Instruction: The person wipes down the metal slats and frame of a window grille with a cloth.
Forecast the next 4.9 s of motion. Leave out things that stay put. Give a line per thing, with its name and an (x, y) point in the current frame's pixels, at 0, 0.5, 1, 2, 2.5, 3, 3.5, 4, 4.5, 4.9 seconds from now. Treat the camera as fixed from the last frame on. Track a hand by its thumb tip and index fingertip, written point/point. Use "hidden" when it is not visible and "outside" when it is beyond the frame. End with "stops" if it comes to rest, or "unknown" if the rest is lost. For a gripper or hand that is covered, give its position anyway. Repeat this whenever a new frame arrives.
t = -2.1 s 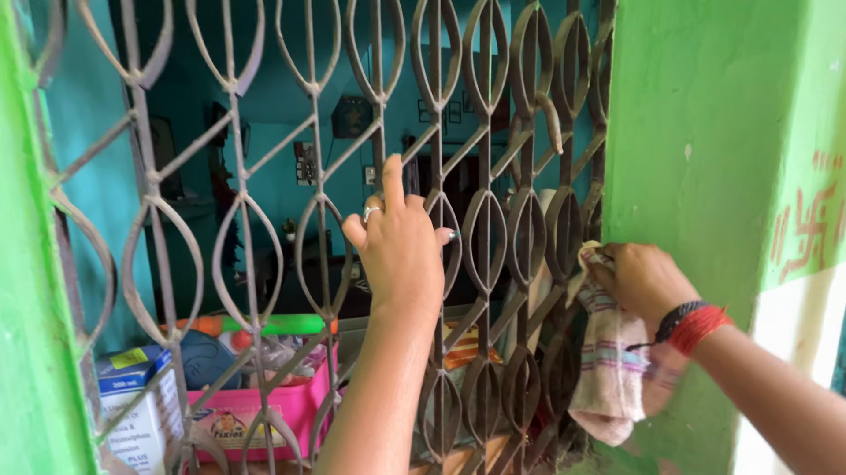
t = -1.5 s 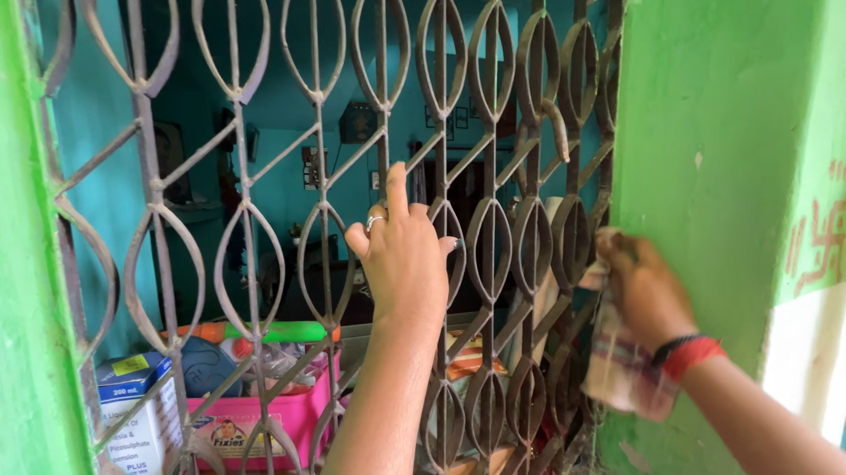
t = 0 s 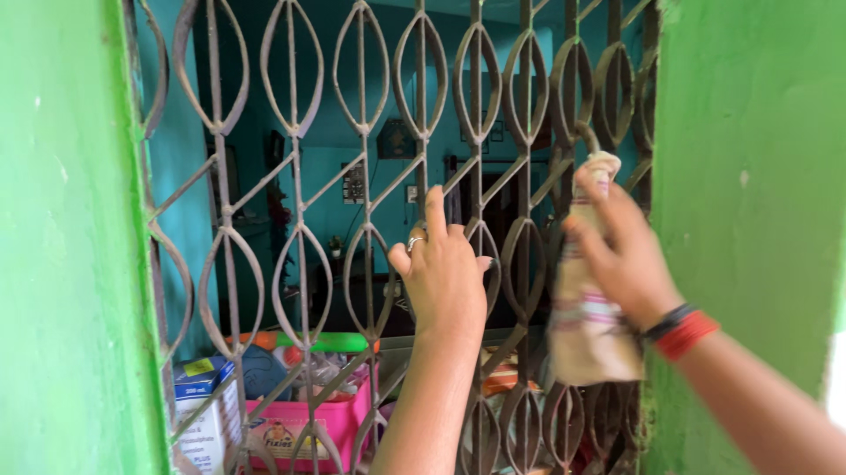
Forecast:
striped off-white cloth: (590, 284) (581, 383) (540, 247) (509, 287) (421, 339) (369, 291) (366, 311) (357, 390) (355, 298) (340, 289)
left hand: (484, 265)/(454, 240) (484, 261)/(456, 245) (488, 257)/(459, 235) (503, 335)/(461, 274) (447, 272)/(397, 211) (358, 234)/(328, 187) (340, 270)/(333, 228) (353, 354)/(344, 318) (353, 259)/(341, 234) (345, 260)/(329, 236)
right hand: (576, 225)/(583, 175) (599, 363)/(592, 322) (542, 260)/(529, 203) (530, 319)/(513, 281) (509, 236)/(470, 236) (433, 218)/(470, 168) (440, 205)/(475, 151) (443, 209)/(479, 156) (444, 214)/(479, 156) (449, 214)/(484, 158)

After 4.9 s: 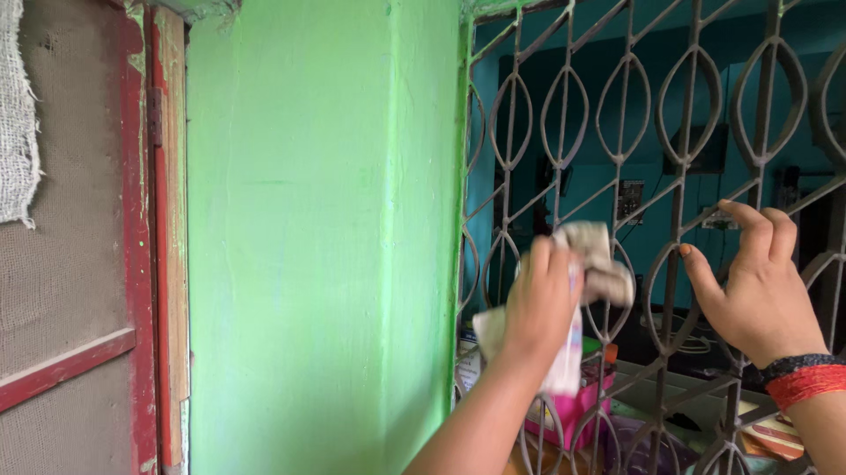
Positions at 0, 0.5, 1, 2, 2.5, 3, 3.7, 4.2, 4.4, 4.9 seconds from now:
striped off-white cloth: (571, 297) (587, 322) (572, 240) (611, 179) (605, 219) (608, 206) (586, 235) (594, 272) (652, 291) (721, 250)
left hand: (579, 276)/(569, 256) (578, 294)/(571, 269) (567, 190)/(575, 165) (616, 163)/(576, 105) (576, 212)/(583, 172) (613, 198)/(604, 179) (566, 229)/(576, 204) (618, 219)/(598, 202) (655, 229)/(651, 217) (580, 211)/(575, 199)
right hand: (690, 253)/(742, 203) (690, 251)/(743, 195) (693, 247)/(747, 193) (689, 250)/(749, 198) (690, 252)/(742, 202) (691, 257)/(741, 212) (697, 255)/(745, 214) (656, 267)/(687, 204) (663, 254)/(665, 188) (699, 215)/(656, 197)

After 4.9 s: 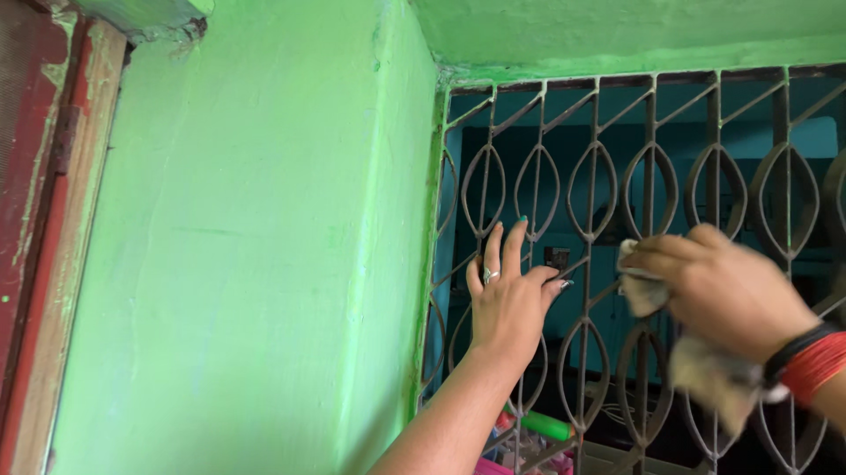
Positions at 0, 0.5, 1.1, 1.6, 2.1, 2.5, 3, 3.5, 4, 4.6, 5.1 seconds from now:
striped off-white cloth: (694, 340) (656, 287) (652, 294) (657, 304) (661, 268) (656, 254) (639, 248) (647, 211) (649, 262) (639, 279) (679, 235)
left hand: (558, 291)/(552, 279) (537, 292)/(544, 248) (558, 286)/(534, 199) (544, 281)/(531, 206) (555, 283)/(532, 211) (540, 280)/(533, 212) (549, 272)/(533, 206) (544, 270)/(538, 202) (557, 264)/(539, 199) (553, 270)/(536, 198) (617, 246)/(557, 174)
right hand: (670, 304)/(627, 284) (636, 246)/(604, 199) (638, 263)/(601, 221) (648, 269)/(608, 231) (638, 234)/(613, 198) (632, 217)/(602, 176) (616, 201)/(594, 176) (618, 160)/(590, 136) (608, 227)/(570, 201) (619, 249)/(577, 215) (669, 195)/(640, 155)

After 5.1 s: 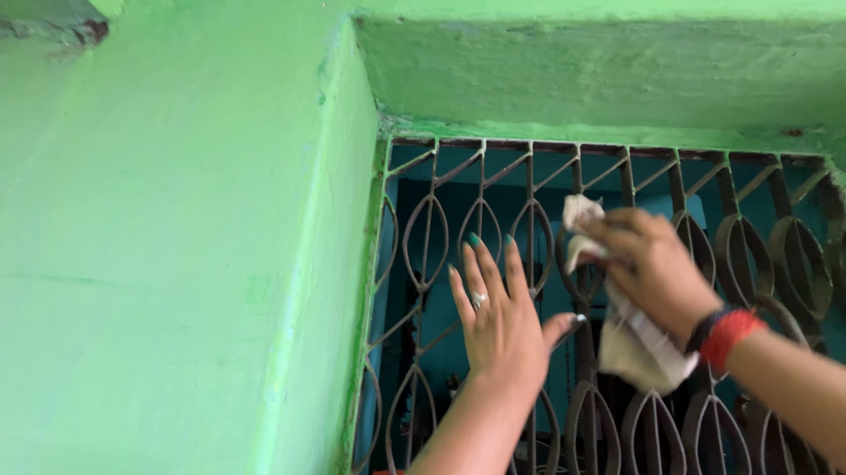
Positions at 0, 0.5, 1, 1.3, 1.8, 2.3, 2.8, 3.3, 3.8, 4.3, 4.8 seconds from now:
striped off-white cloth: (627, 306) (622, 272) (632, 302) (615, 293) (620, 274) (608, 328) (601, 332) (675, 323) (671, 293) (691, 353) (657, 305)
left hand: (572, 319)/(505, 243) (548, 306)/(491, 236) (538, 299)/(498, 238) (536, 299)/(495, 236) (543, 299)/(493, 236) (534, 303)/(487, 241) (533, 304)/(484, 240) (609, 290)/(540, 239) (608, 300)/(573, 243) (595, 310)/(578, 251) (597, 322)/(590, 251)
right hand: (610, 265)/(580, 226) (605, 223)/(581, 192) (614, 257)/(583, 235) (611, 263)/(581, 225) (595, 230)/(575, 186) (605, 303)/(568, 268) (599, 306)/(571, 275) (631, 279)/(612, 235) (665, 249)/(632, 218) (687, 334)/(640, 292) (638, 245)/(619, 211)

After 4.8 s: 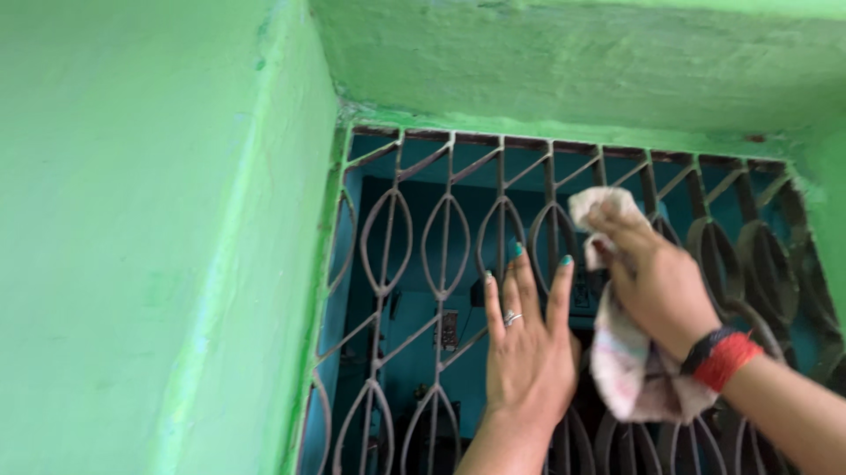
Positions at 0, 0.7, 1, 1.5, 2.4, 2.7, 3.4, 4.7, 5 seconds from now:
striped off-white cloth: (624, 317) (704, 364) (665, 343) (690, 370) outside outside outside outside outside
left hand: (562, 332)/(558, 257) (590, 311)/(541, 257) (615, 329)/(543, 265) (618, 357)/(549, 278) (656, 418)/(595, 341) outside/(599, 416) outside/(591, 431) outside/(656, 473) outside
right hand: (607, 253)/(590, 215) (667, 297)/(645, 241) (651, 258)/(652, 214) (677, 316)/(655, 253) (706, 432)/(651, 362) outside/(667, 432) outside/(667, 471) outside outside

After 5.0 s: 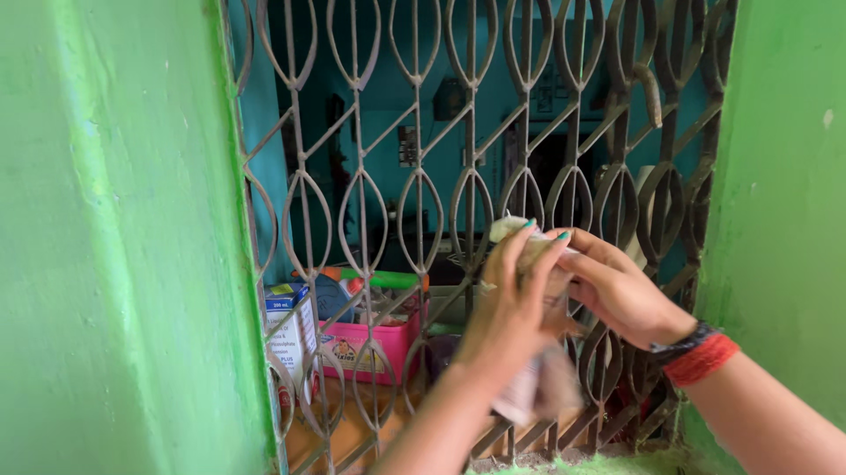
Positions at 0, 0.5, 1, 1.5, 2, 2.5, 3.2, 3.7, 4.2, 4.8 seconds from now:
striped off-white cloth: (542, 323) (572, 290) (569, 312) (603, 446) (620, 456) (538, 471) (517, 435) (534, 411) (544, 419) (553, 425)
left hand: (575, 317)/(557, 241) (578, 251)/(553, 184) (557, 326)/(562, 261) (569, 397)/(537, 363) (551, 411)/(517, 388) (505, 414)/(484, 373) (471, 393)/(447, 353) (477, 394)/(459, 357) (488, 401)/(450, 344) (486, 418)/(472, 383)
right hand: (566, 253)/(546, 243) (604, 295)/(612, 230) (608, 304)/(600, 261) (608, 418)/(599, 393) (671, 376)/(637, 379) (545, 421)/(543, 392) (535, 375)/(533, 349) (542, 364)/(547, 339) (548, 352)/(531, 311) (587, 344)/(568, 362)

